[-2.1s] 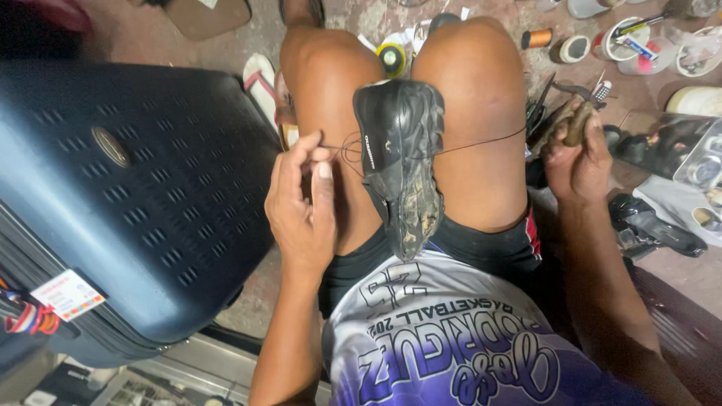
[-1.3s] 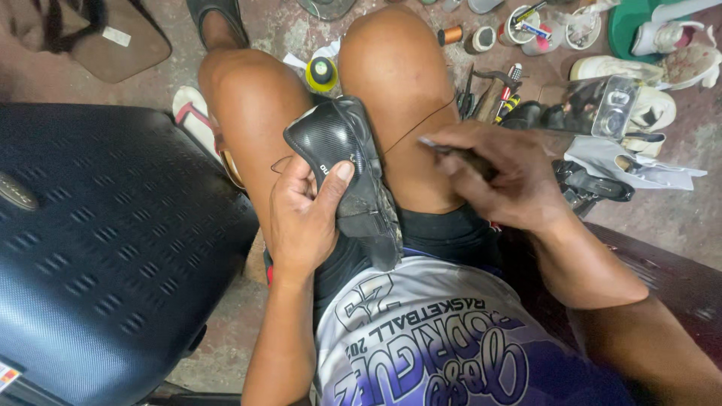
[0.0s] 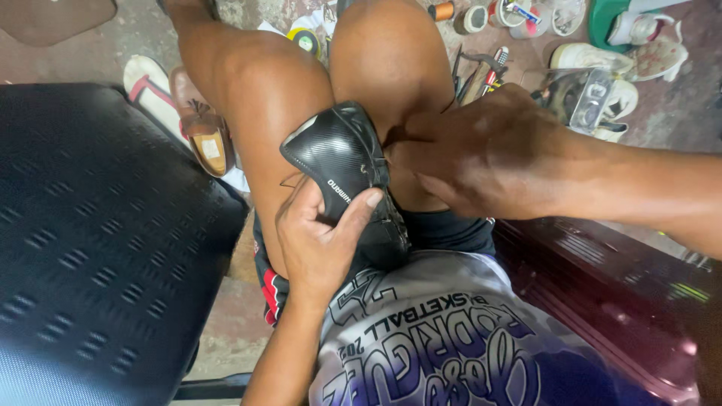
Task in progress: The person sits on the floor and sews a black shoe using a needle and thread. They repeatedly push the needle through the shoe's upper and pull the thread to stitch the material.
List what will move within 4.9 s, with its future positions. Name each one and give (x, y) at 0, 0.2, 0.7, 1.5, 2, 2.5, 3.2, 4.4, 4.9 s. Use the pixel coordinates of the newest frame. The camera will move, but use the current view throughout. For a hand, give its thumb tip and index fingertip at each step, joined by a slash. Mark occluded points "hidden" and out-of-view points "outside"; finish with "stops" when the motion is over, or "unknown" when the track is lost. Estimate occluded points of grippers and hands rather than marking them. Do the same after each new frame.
black Shimano cycling shoe: (347, 178) (342, 182) (342, 182) (337, 178) (335, 177) (336, 178) (333, 176) (341, 175) (345, 182)
wooden-handled stitching awl: (404, 156) (388, 161) (389, 160) (391, 164) (395, 165) (382, 161) (375, 162) hidden (403, 165)
left hand: (371, 189)/(356, 181) (364, 193)/(356, 190) (363, 192)/(353, 184) (359, 188)/(351, 180) (360, 185)/(348, 180) (361, 187)/(351, 183) (358, 186)/(348, 182) (365, 186)/(351, 179) (369, 198)/(346, 155)
right hand: (426, 169)/(405, 150) (419, 167)/(391, 157) (422, 168)/(394, 160) (390, 173)/(381, 175) (398, 166)/(398, 176) (379, 164)/(379, 169) (387, 167)/(394, 164) (394, 164)/(404, 158) (402, 171)/(393, 156)

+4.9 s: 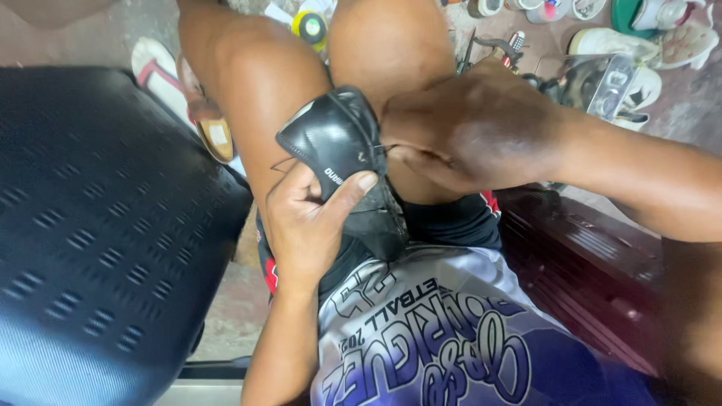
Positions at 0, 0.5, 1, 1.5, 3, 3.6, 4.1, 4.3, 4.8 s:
black Shimano cycling shoe: (346, 166) (346, 158) (341, 164) (339, 161) (333, 166) (340, 159) (341, 152) (340, 158) (344, 163)
wooden-handled stitching awl: (404, 149) (419, 130) (400, 139) (381, 147) hidden hidden hidden (457, 54) (411, 153)
left hand: (370, 182)/(347, 138) (382, 179)/(355, 133) (382, 172)/(346, 130) (378, 168)/(339, 127) (354, 185)/(324, 163) (370, 179)/(341, 163) (375, 176)/(349, 153) (376, 180)/(350, 153) (375, 189)/(336, 121)

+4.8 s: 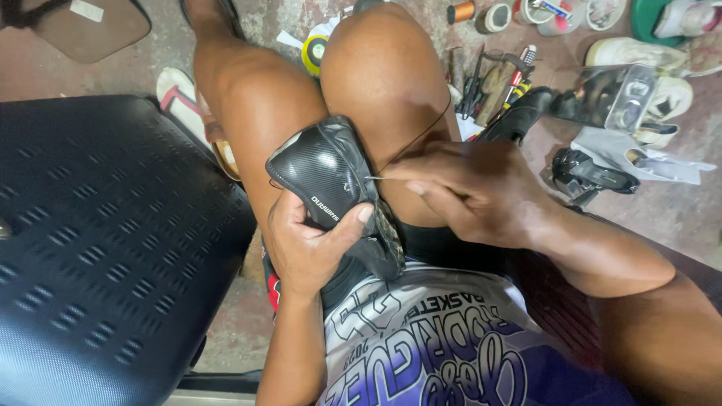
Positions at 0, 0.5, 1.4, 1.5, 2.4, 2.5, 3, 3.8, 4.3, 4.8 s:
black Shimano cycling shoe: (336, 189) (336, 190) (334, 184) (331, 182) (324, 178) (327, 179) (323, 179) (379, 187) (345, 188) (334, 189)
wooden-handled stitching awl: (400, 178) (395, 176) (377, 166) (374, 164) (373, 160) (371, 159) (372, 157) (467, 153) (440, 154) (412, 164)
black sewing thread: (420, 135) (420, 135) (420, 135) (420, 135) hidden hidden hidden hidden (296, 233) (432, 114)
left hand: (368, 214)/(327, 149) (372, 219)/(326, 152) (366, 205)/(332, 153) (366, 202)/(342, 168) (363, 195)/(343, 173) (365, 196)/(343, 176) (367, 197)/(319, 146) (350, 213)/(354, 200) (255, 226)/(272, 228) (312, 202)/(318, 214)
right hand: (417, 186)/(398, 169) (415, 184)/(387, 164) (405, 167)/(385, 164) (401, 176)/(387, 166) (371, 169)/(369, 167) (371, 171)/(368, 168) (371, 164)/(379, 162) (450, 162)/(433, 160) (424, 172)/(404, 162) (414, 173)/(387, 165)

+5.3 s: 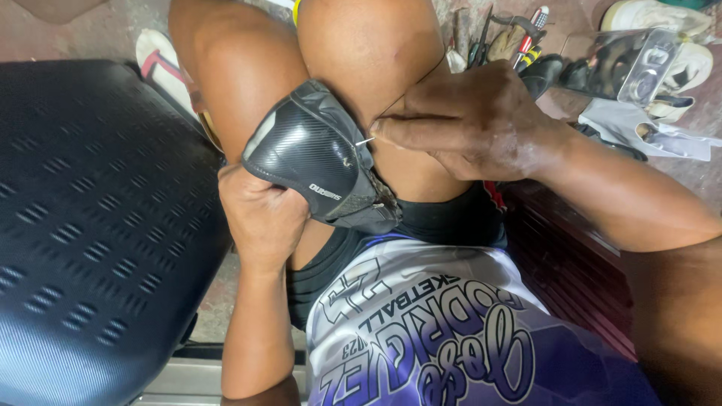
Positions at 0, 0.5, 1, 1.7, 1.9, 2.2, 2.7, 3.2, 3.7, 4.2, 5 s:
black Shimano cycling shoe: (322, 160) (324, 155) (330, 149) (336, 155) (335, 158) (354, 151) (342, 149) (343, 147) (343, 150) (367, 145) (344, 151)
wooden-handled stitching awl: (389, 135) (369, 135) (388, 122) (401, 118) (395, 127) (374, 128) (392, 143) (386, 151) (392, 150) (419, 141) (397, 153)
black sewing thread: (417, 85) (440, 63) (379, 110) (389, 106) (395, 105) (404, 102) (416, 98) (428, 95) (448, 89) (468, 83) (426, 101)
left hand: (309, 163)/(312, 161) (302, 162)/(309, 172) (314, 163)/(315, 166) (307, 171)/(306, 180) (282, 171)/(255, 156) (391, 149)/(349, 81) (379, 142)/(352, 97) (381, 139)/(357, 103) (378, 139)/(355, 102) (393, 136)/(370, 89) (381, 142)/(356, 95)
right hand: (402, 132)/(384, 132) (375, 156)/(399, 129) (383, 154)/(412, 100) (394, 152)/(433, 111) (402, 147)/(421, 123) (418, 132)/(400, 117) (397, 138)/(415, 153) (434, 151)/(434, 133) (430, 156)/(421, 145) (435, 149)/(423, 137) (452, 144)/(448, 142)

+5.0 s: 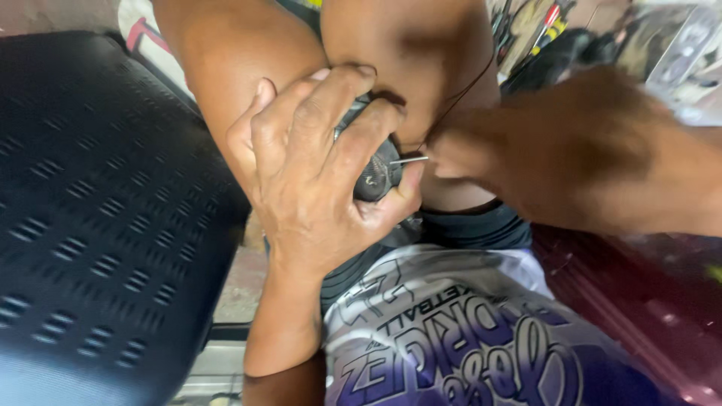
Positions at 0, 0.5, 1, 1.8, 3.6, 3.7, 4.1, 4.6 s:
black Shimano cycling shoe: (376, 175) (374, 180) (422, 182) (416, 170) (416, 170) (416, 170) (416, 170) (389, 163)
wooden-handled stitching awl: (423, 159) (500, 151) (508, 148) (448, 152) hidden hidden (489, 145) (474, 152)
black sewing thread: (457, 99) (444, 117) (459, 126) (464, 174) hidden hidden (458, 155) (466, 137)
left hand: (415, 162)/(393, 115) (417, 168)/(385, 114) (431, 176)/(413, 129) (403, 184)/(387, 175) (582, 195)/(584, 137) (565, 213)/(554, 127) (488, 195)/(455, 101) (363, 190)/(361, 186)
right hand: (487, 155)/(481, 149) (540, 174)/(532, 174) (512, 164)/(514, 162) (441, 168)/(451, 144) unknown

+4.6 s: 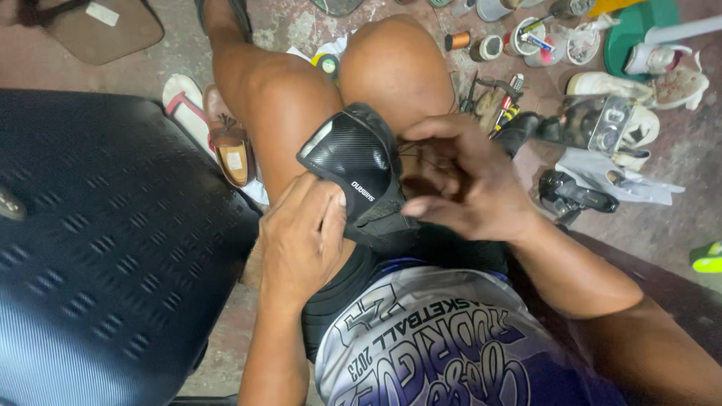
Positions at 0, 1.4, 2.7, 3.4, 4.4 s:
black Shimano cycling shoe: (359, 175) (352, 172) (342, 175) (344, 175) (343, 166)
wooden-handled stitching awl: (423, 169) (430, 161) (570, 114) (393, 160) (387, 149)
black sewing thread: (408, 147) (398, 190) (408, 146) (410, 173) (410, 173)
left hand: (338, 196)/(337, 193) (316, 182)/(302, 217) (337, 173)/(328, 156) (333, 179)/(331, 159) (367, 180)/(358, 176)
right hand: (408, 205)/(421, 133) (412, 174)/(421, 162) (582, 83)/(550, 105) (417, 171)/(391, 150) (417, 145)/(393, 141)

